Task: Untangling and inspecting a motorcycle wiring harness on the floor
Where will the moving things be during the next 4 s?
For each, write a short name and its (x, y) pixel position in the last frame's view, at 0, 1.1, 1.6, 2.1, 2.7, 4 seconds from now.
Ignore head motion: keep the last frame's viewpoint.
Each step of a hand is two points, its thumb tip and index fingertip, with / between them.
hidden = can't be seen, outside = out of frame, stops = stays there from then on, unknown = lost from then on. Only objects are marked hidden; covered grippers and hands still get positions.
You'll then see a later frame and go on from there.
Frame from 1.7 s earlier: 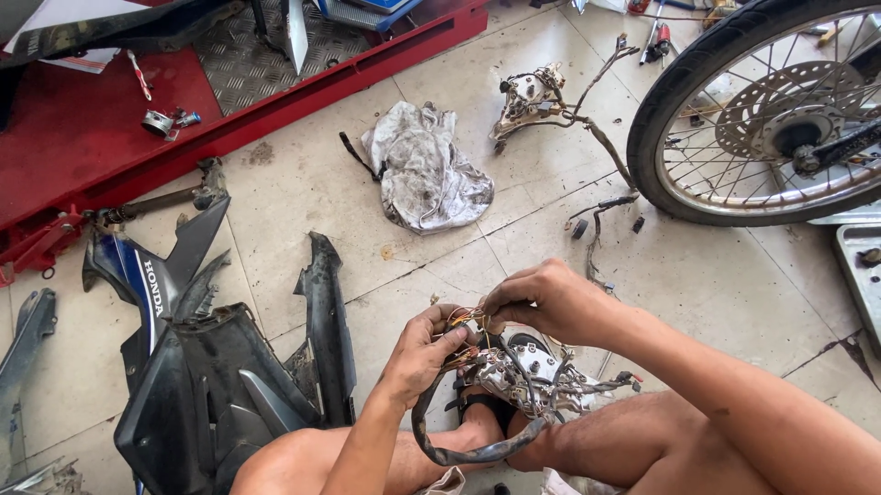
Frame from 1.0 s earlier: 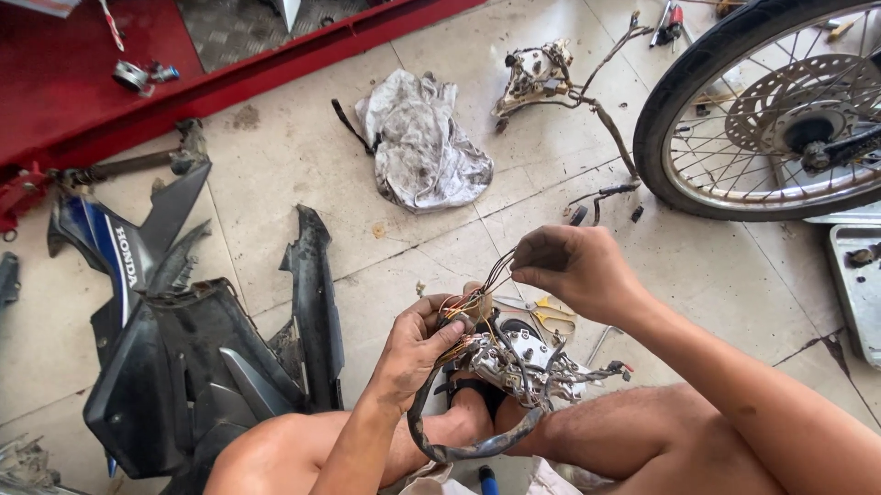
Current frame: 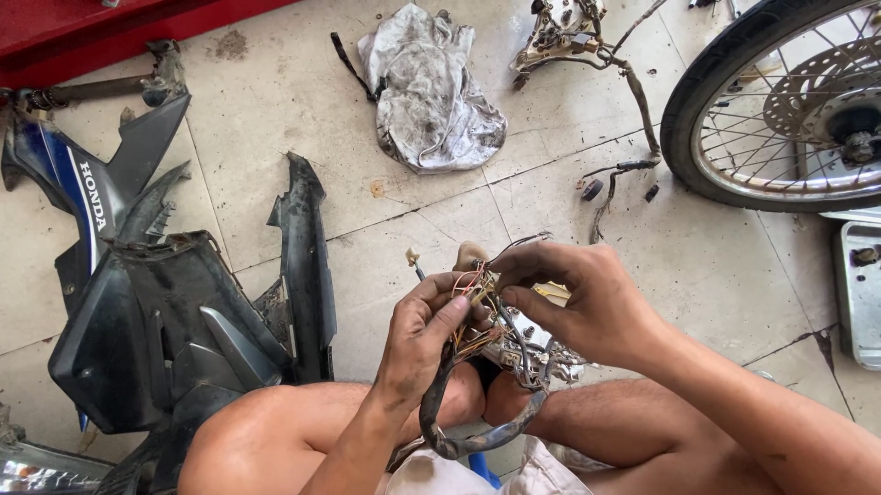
wiring harness with white instrument cluster: (485, 330) (477, 330) (482, 331) (484, 336) (488, 348) (509, 352)
left hand: (464, 305)/(479, 279) (463, 313)/(452, 286) (437, 305)/(464, 275) (453, 321)/(452, 276) (457, 328)/(468, 305) (491, 372)/(493, 333)
right hand: (509, 302)/(494, 273) (512, 298)/(507, 278) (494, 294)/(492, 279) (487, 304)/(480, 291) (500, 311)/(478, 297) (521, 319)/(500, 311)

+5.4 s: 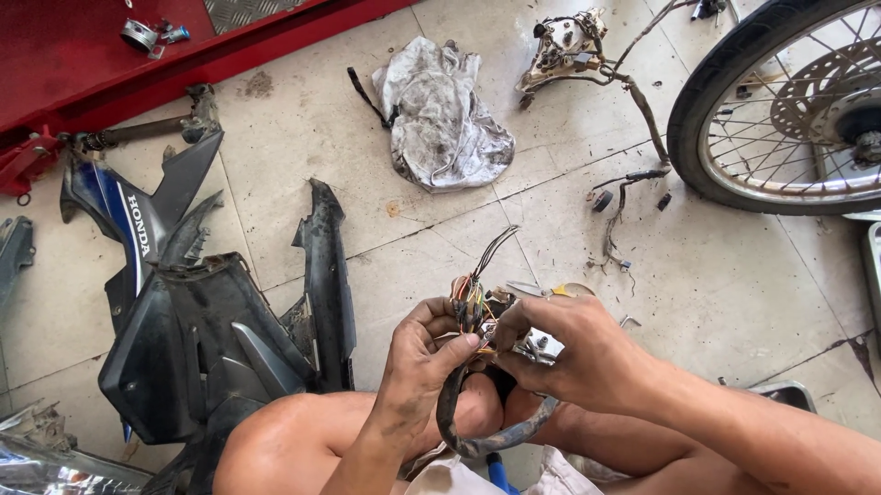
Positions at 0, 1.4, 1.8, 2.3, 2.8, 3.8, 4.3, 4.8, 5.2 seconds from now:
wiring harness with white instrument cluster: (479, 337) (483, 337) (495, 340) (489, 341) (477, 344) (491, 351) (507, 362) (506, 379) (495, 393)
left hand: (471, 344)/(465, 310) (469, 365)/(470, 320) (476, 380)/(484, 338) (474, 376)/(470, 331) (466, 369)/(451, 313) (477, 368)/(467, 352) (488, 378)/(481, 356) (478, 388)/(461, 323) (472, 394)/(460, 343)
right hand: (507, 368)/(506, 343) (505, 346)/(512, 354) (517, 346)/(511, 340) (508, 342)/(507, 323) (515, 367)/(517, 353) (530, 385)/(528, 379) (519, 390)/(475, 316) (524, 371)/(510, 360) (515, 390)/(506, 385)

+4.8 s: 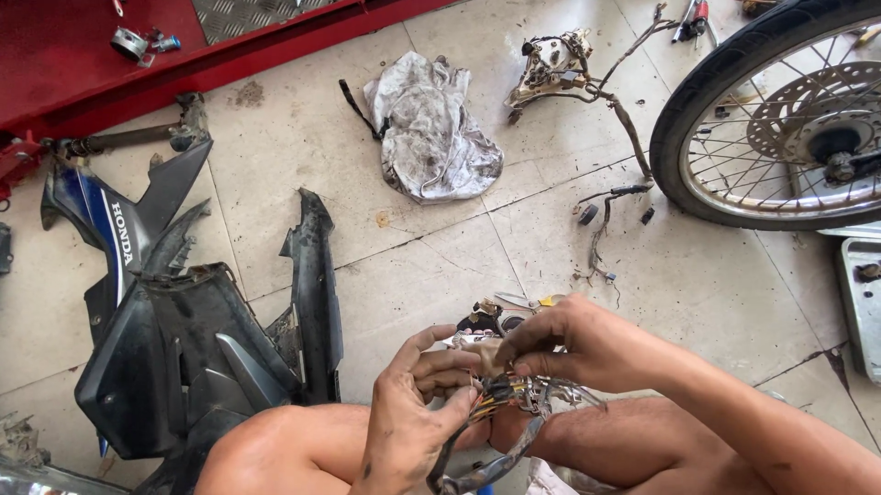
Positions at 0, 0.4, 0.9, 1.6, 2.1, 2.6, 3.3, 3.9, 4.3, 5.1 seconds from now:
wiring harness with white instrument cluster: (498, 388) (487, 402) (484, 437) (482, 442) (479, 425) (466, 418) (465, 417) (464, 411) (470, 400) (470, 385)
left hand: (471, 397)/(454, 331) (464, 402)/(453, 351) (417, 412)/(400, 413) (454, 435)/(465, 435) (458, 419)/(460, 424) (467, 430)/(466, 427) (471, 424)/(468, 418) (468, 417)/(462, 407) (464, 407)/(460, 394) (468, 408)/(467, 401)
right hand: (517, 380)/(502, 368) (508, 398)/(498, 394) (489, 423)/(495, 416) (503, 433)/(493, 435) (489, 424)/(488, 418) (505, 427)/(472, 429) (460, 413)/(458, 412) (467, 404)/(458, 403) (480, 393)/(471, 392) (489, 404)/(481, 397)

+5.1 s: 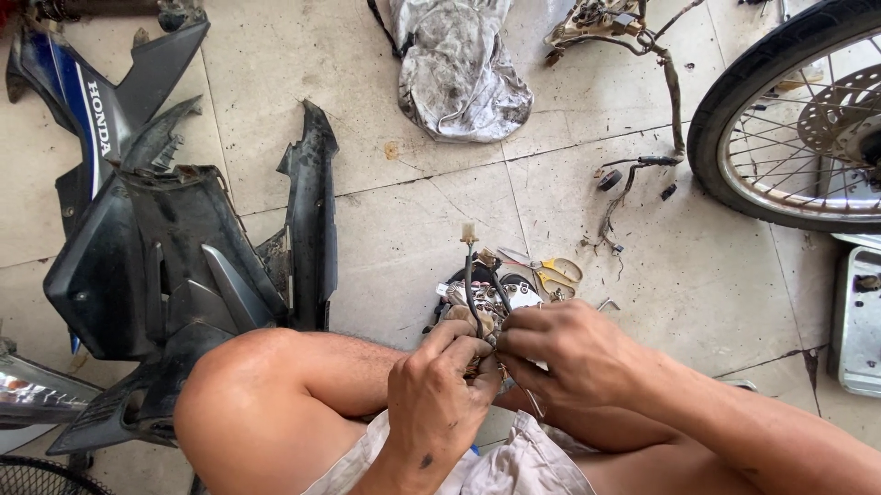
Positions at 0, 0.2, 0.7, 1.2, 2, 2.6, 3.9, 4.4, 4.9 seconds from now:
right hand: (509, 362)/(500, 354) (507, 343)/(514, 362) (518, 349)/(503, 344) (519, 348)/(495, 320) (519, 344)/(499, 309) (502, 345)/(506, 364) (506, 358)/(507, 351) (516, 353)/(497, 342) (495, 336)/(506, 345)

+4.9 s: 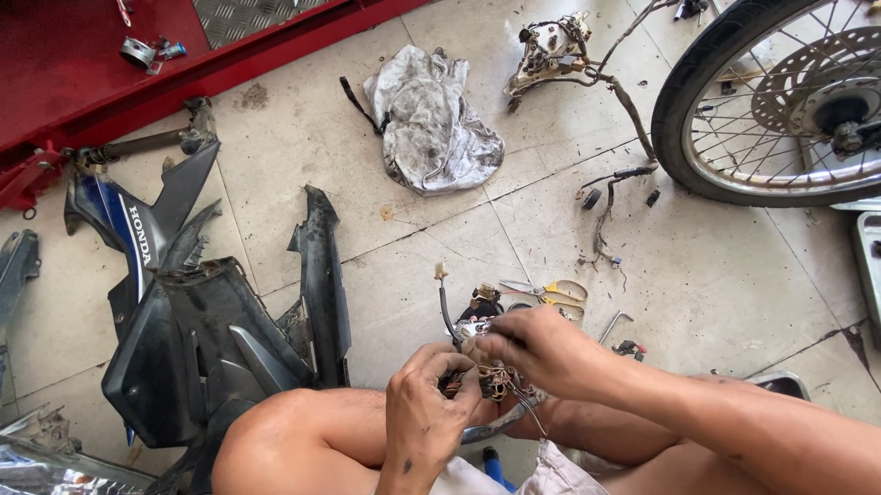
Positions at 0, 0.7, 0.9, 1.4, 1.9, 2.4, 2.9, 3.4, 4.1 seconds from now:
wiring harness with white instrument cluster: (487, 371) (491, 381) (491, 380) (491, 379) (476, 370) (461, 378) (458, 366) (529, 374) (529, 374)
black electrical tape roll: (591, 198) (591, 198) (591, 198) (591, 198) (591, 198) (572, 202) (562, 190) (508, 228) (471, 355)
left hand: (471, 378)/(469, 373) (469, 375)/(467, 372) (467, 375)/(464, 371) (468, 373)/(467, 368) (413, 381)/(414, 376) (363, 398)/(362, 389) (389, 389)/(373, 371) (462, 328)/(437, 291) (479, 344)/(466, 298)
right hand: (479, 352)/(495, 361) (486, 372)/(486, 363) (478, 355)/(474, 361) (488, 374)/(479, 353) (591, 227)/(591, 211) (570, 215)/(583, 205) (543, 218)/(548, 194) (507, 254)/(527, 247) (511, 357)/(515, 332)

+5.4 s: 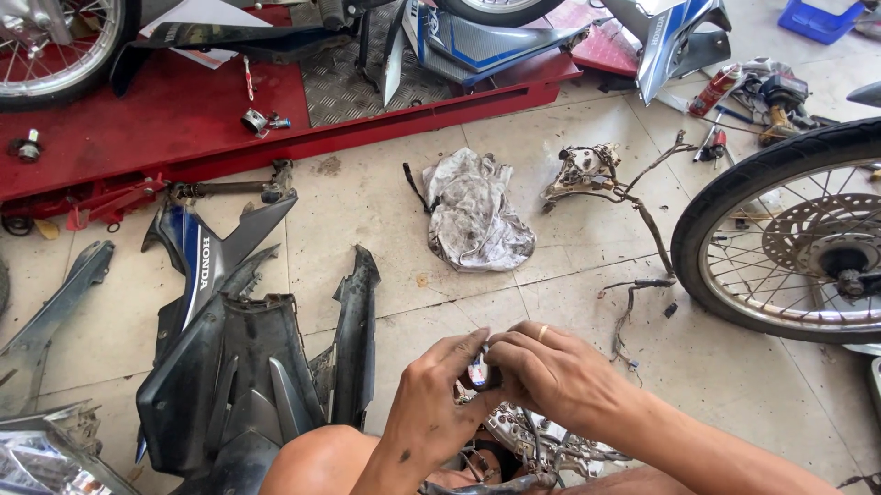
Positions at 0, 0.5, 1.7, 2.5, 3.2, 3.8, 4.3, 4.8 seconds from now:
black electrical tape roll: (482, 371) (486, 357) (499, 365) (516, 361) (522, 352) (560, 273) (603, 259) (564, 275)
left hand: (502, 398)/(490, 332) (494, 396)/(485, 325) (517, 401)/(493, 336) (515, 382)/(507, 353) (510, 397)/(514, 346) (534, 289)/(524, 262) (617, 313)/(619, 309) (410, 374)/(411, 379)
right hand: (495, 390)/(492, 347) (511, 371)/(490, 348) (507, 366)/(490, 328) (523, 353)/(522, 332) (500, 384)/(498, 375) (530, 297)/(522, 288) (586, 256)/(588, 257) (541, 295)/(542, 270)

